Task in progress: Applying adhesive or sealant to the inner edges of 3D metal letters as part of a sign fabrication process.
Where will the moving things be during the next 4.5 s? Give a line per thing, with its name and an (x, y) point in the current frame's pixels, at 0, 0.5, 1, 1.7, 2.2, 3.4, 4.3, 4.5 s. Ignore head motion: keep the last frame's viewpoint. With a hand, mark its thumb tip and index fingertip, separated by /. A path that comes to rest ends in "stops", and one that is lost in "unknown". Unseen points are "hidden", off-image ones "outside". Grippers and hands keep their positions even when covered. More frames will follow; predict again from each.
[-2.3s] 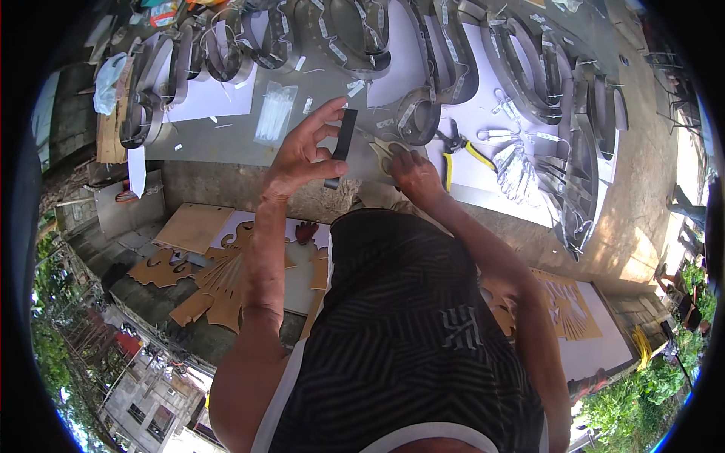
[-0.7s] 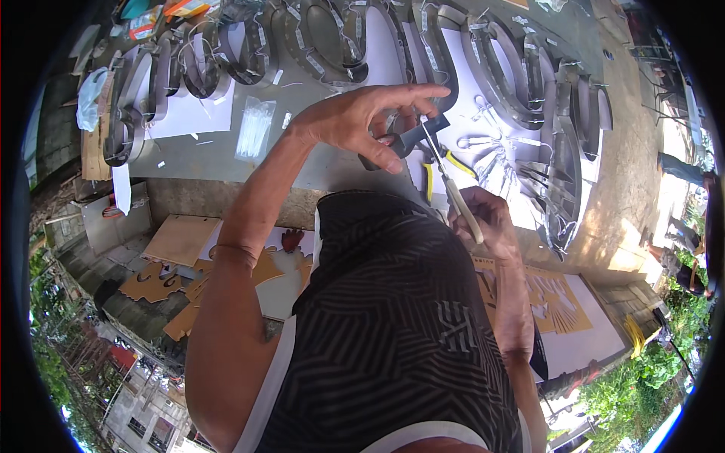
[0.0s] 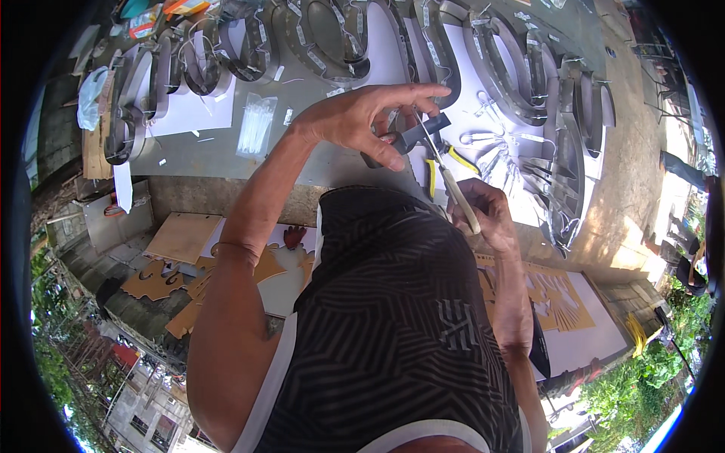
cream-handled scissors: (445, 173) (429, 186) (376, 160) (402, 165) (402, 165) hidden hidden hidden
black electrical tape roll: (379, 152) (339, 147) (327, 139) (313, 130) (313, 130) hidden hidden hidden
short piece of black tape: hidden (375, 92) (306, 86) (437, 139) (537, 235) (557, 224) (548, 220) (548, 219)
left hand: (399, 170)/(446, 91) (357, 159)/(372, 77) (329, 136)/(314, 87) (412, 190)/(431, 127) (515, 204)/(522, 198) (545, 217)/(544, 211) stops
right hand: (459, 212)/(451, 193) (449, 205)/(447, 192) (400, 182)/(399, 171) (434, 169)/(439, 155) (538, 240)/(533, 238) (558, 234)/(555, 228) (548, 228)/(546, 221) (548, 227)/(546, 220)

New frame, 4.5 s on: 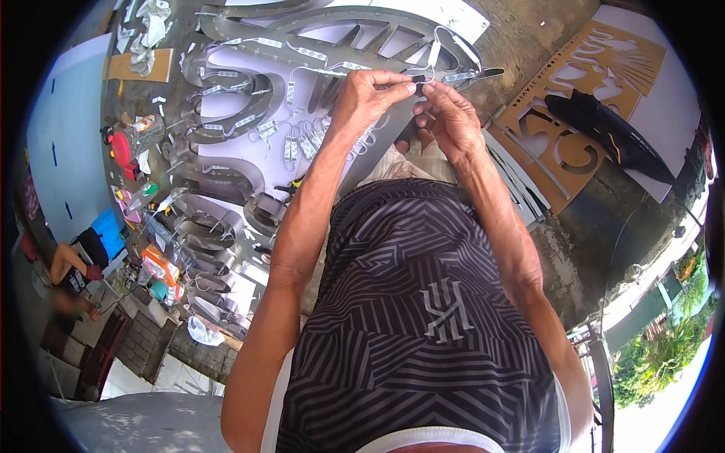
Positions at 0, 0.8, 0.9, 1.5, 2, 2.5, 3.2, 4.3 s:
short piece of black tape: (418, 84) (421, 85) (420, 86) (412, 91) (414, 88) (413, 95) (418, 100) (423, 103)
right hand: (430, 89)/(423, 82) (443, 92)/(440, 85) (444, 94)/(443, 77) (429, 97)/(415, 74) (426, 92)/(417, 81) (427, 91)/(420, 84) (426, 101)/(427, 92) (434, 108)/(424, 90)

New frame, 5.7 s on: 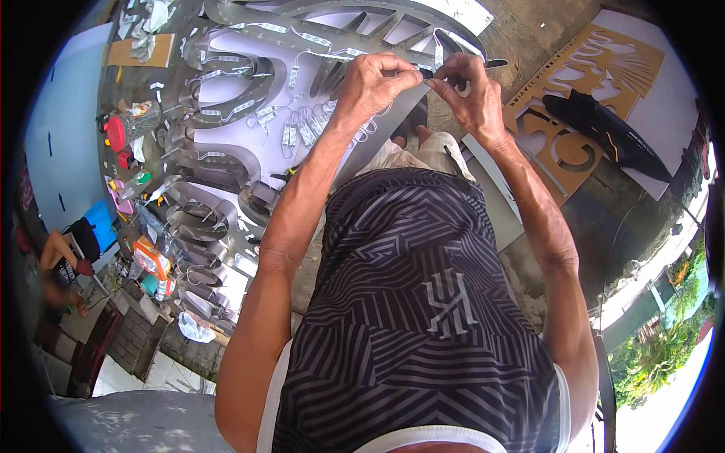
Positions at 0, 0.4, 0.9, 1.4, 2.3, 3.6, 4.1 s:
short piece of black tape: (426, 75) (419, 75) (413, 84) (422, 85) (424, 84) (424, 76) hidden
right hand: (433, 81)/(438, 71) (429, 85)/(428, 73) (426, 94)/(422, 83) (429, 93)/(427, 76) (430, 90)/(431, 82) (432, 83)/(432, 75) (440, 84)/(441, 77)

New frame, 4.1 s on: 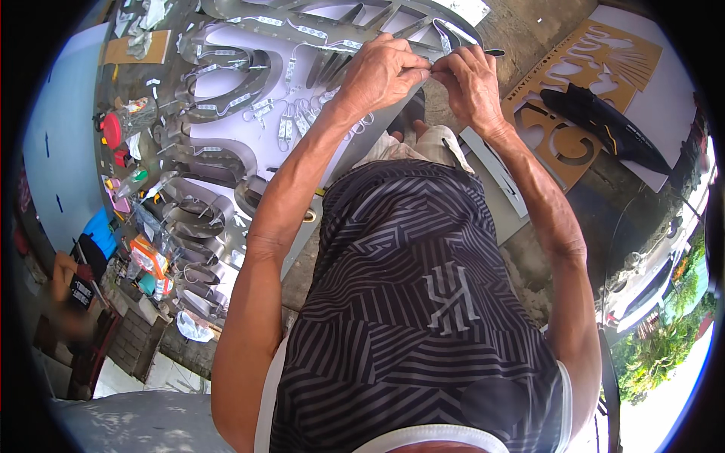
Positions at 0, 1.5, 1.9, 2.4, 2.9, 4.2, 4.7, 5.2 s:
white LED module string: (431, 68) (431, 73) (422, 68) (427, 66) (386, 67) (398, 70) (378, 16) (399, 13)
left hand: (427, 75)/(426, 65) (426, 84)/(428, 73) (417, 76)/(416, 72) (424, 80)/(421, 73) (368, 77)/(366, 59) (393, 76)/(382, 69) (374, 19)/(363, 14) (411, 10)/(405, 24)
right hand: (438, 74)/(439, 67) (432, 83)/(437, 76) (437, 84)/(430, 68) (444, 86)/(433, 73) (509, 85)/(503, 79) (598, 13)/(593, 9) (430, 29)/(419, 17) (429, 17)/(433, 8)

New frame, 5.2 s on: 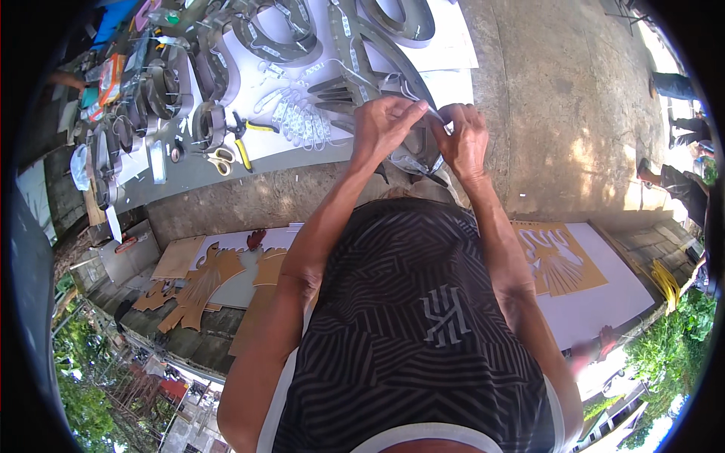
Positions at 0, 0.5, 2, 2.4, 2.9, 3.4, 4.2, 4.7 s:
white LED module string: (417, 100) (405, 113) (400, 94) (384, 124) (392, 124) (394, 123) (429, 134) (428, 131)
left hand: (425, 105)/(413, 109) (409, 111)/(407, 116) (405, 88)/(406, 89) (423, 155)/(416, 158) (423, 155)/(421, 156) (425, 152)/(424, 154) (438, 138)/(428, 132) (435, 129)/(434, 120)
right hand: (433, 120)/(443, 117) (414, 129)/(423, 117) (427, 156)/(434, 155) (426, 168)/(434, 169) (422, 169)/(432, 160) (439, 160)/(440, 157) (432, 164)/(436, 161) (435, 164)/(440, 159)

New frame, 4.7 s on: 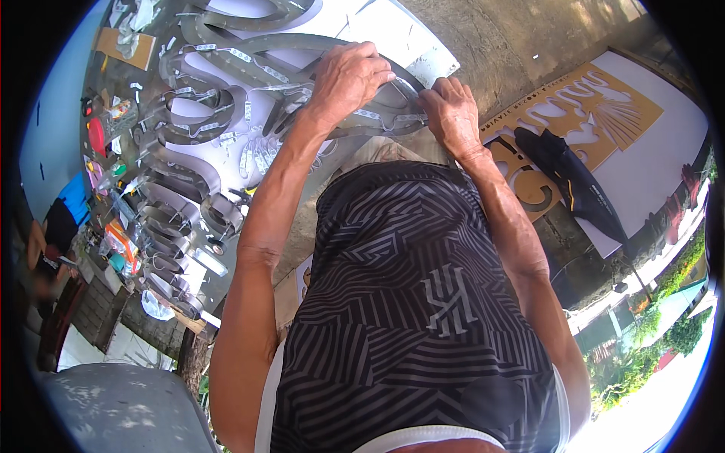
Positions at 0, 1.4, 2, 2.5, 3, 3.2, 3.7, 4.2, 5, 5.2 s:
white LED module string: (391, 82) (402, 83) (341, 100) (338, 99) (333, 98) (332, 97) (328, 97) (328, 99) (373, 102) (364, 79)
left hand: (393, 77)/(386, 69) (404, 70)/(397, 68) (407, 73)/(402, 72) (411, 73)/(405, 72) (409, 72)/(405, 71) (409, 71)/(409, 71) (408, 68)/(407, 70) (399, 111)/(394, 64) (377, 116)/(367, 105) (366, 85)/(358, 78)
right hand: (423, 105)/(425, 97) (447, 129)/(435, 109) (459, 125)/(430, 101) (458, 119)/(428, 97) (463, 122)/(429, 92) (457, 118)/(424, 89) (457, 119)/(425, 93) (453, 114)/(419, 91) (435, 96)/(432, 87) (440, 95)/(431, 86)

